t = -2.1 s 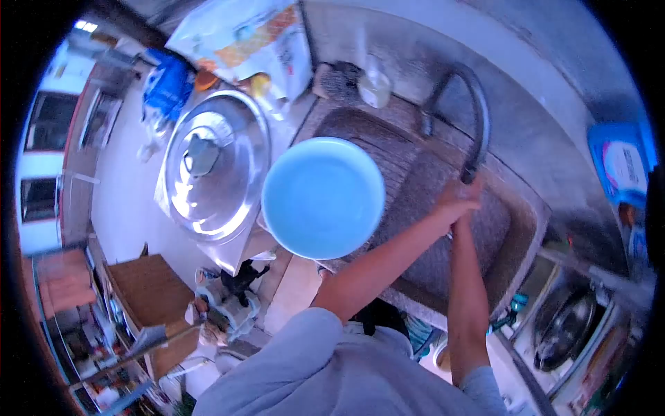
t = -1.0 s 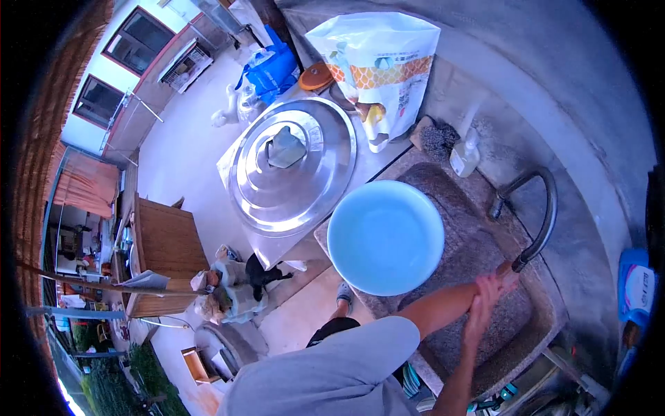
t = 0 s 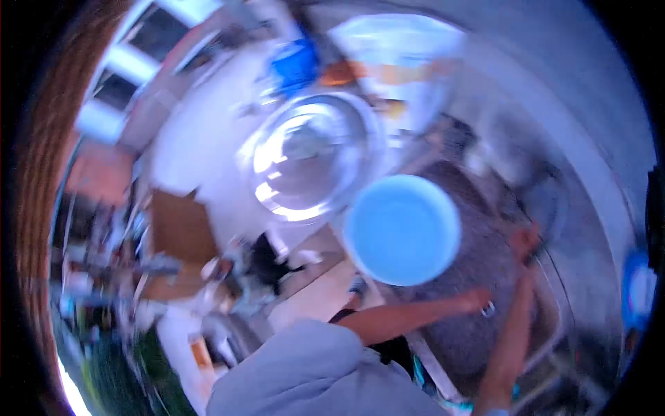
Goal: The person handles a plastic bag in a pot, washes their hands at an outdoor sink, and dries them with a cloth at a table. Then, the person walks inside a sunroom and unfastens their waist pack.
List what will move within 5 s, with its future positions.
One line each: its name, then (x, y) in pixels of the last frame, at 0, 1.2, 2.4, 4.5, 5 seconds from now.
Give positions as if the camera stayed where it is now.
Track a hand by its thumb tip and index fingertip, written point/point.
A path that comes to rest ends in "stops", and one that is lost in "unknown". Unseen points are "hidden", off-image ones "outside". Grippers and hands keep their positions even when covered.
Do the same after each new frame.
left hand: (486, 304)/(485, 305) (331, 339)/(336, 328) outside outside unknown
right hand: (523, 235)/(521, 230) (471, 331)/(478, 322) (311, 331)/(311, 326) (225, 403)/(226, 400) unknown

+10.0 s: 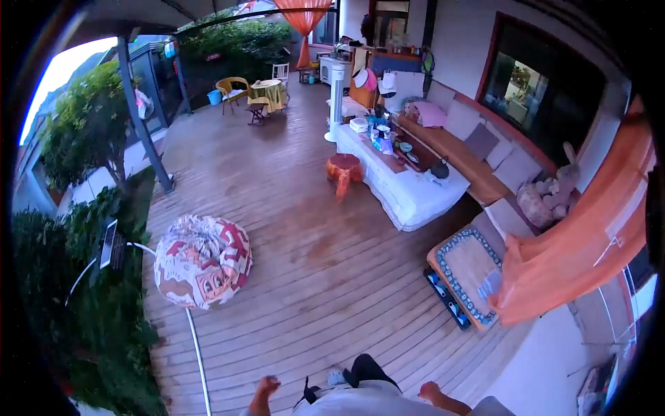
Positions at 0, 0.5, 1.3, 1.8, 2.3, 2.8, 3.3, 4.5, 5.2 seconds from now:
left hand: (278, 382)/(277, 384) (274, 295)/(273, 294) (253, 182)/(254, 184) (259, 159)/(259, 161) (258, 141)/(258, 143) (265, 112)/(264, 114) (267, 111)/(266, 112) (296, 82)/(295, 83) (304, 86)/(304, 87)
right hand: (418, 395)/(422, 394) (404, 291)/(406, 292) (346, 201)/(346, 203) (335, 156)/(335, 157) (316, 130)/(318, 131) (315, 119)/(316, 121) (314, 97)/(314, 98) (313, 99)/(315, 100) (283, 90)/(284, 93)

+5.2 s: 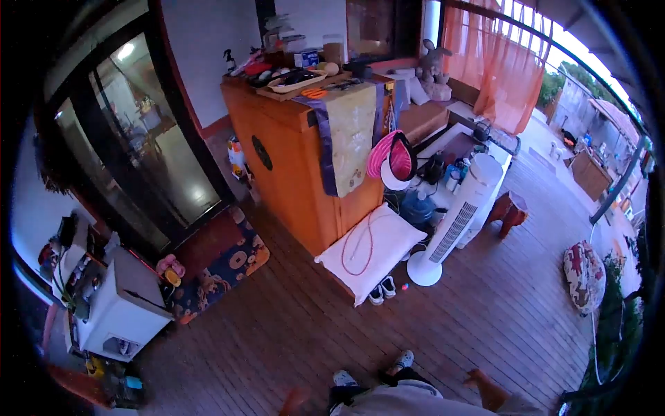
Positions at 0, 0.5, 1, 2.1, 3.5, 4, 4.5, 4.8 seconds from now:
reddish-brown cloth: hidden hidden hidden (481, 149) hidden (485, 116) (543, 137) (558, 142)
left hand: (306, 387)/(309, 387) (343, 362)/(342, 360) (394, 316)/(392, 316) (492, 226)/(489, 226) unknown
right hand: (463, 384)/(468, 374) (474, 369)/(475, 363) (493, 371)/(489, 371) (545, 286)/(543, 287) unknown

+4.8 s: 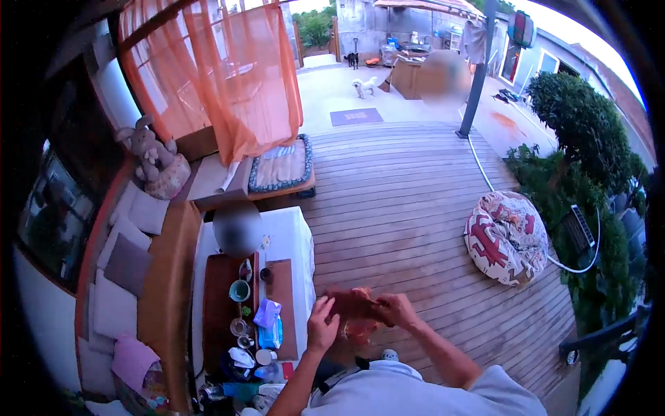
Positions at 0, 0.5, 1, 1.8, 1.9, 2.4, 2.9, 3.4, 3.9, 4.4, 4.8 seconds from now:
reddish-brown cloth: (352, 306) (425, 284) (387, 361) (335, 344) (337, 306) (310, 327) (281, 336) (280, 342) (305, 358) (271, 363) (288, 335)
left hand: (338, 314)/(334, 301) (393, 321)/(400, 307) (368, 311)/(401, 310) (319, 311)/(340, 296) (322, 312)/(336, 296) (305, 302)/(311, 282) (292, 304)/(296, 284) (307, 318)/(302, 301) (273, 281)/(260, 271) (261, 268)/(260, 259) (272, 312)/(281, 294)
right hand: (374, 308)/(372, 302) (360, 327)/(343, 336) (366, 225)/(343, 241) (314, 277)/(295, 276) (336, 268)/(308, 273) (312, 304)/(300, 291) (313, 314)/(294, 305) (317, 329)/(314, 316) (321, 322)/(307, 317) (301, 321)/(281, 328) (324, 291)/(309, 295)

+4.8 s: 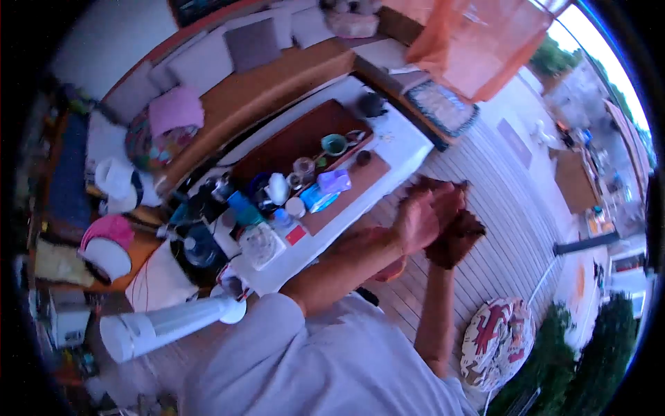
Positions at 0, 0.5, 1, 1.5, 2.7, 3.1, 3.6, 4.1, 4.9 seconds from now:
reddish-brown cloth: (451, 222) (403, 234) (316, 184) (281, 141) hidden hidden hidden hidden hidden
left hand: (432, 190)/(451, 187) (393, 244)/(400, 229) (311, 185)/(313, 178) (283, 152)/(283, 138) (378, 366)/(380, 363) outside outside outside outside
right hand: (472, 221)/(463, 212) (417, 223)/(401, 221) (391, 263)/(391, 261) (359, 379)/(356, 381) outside outside outside outside outside

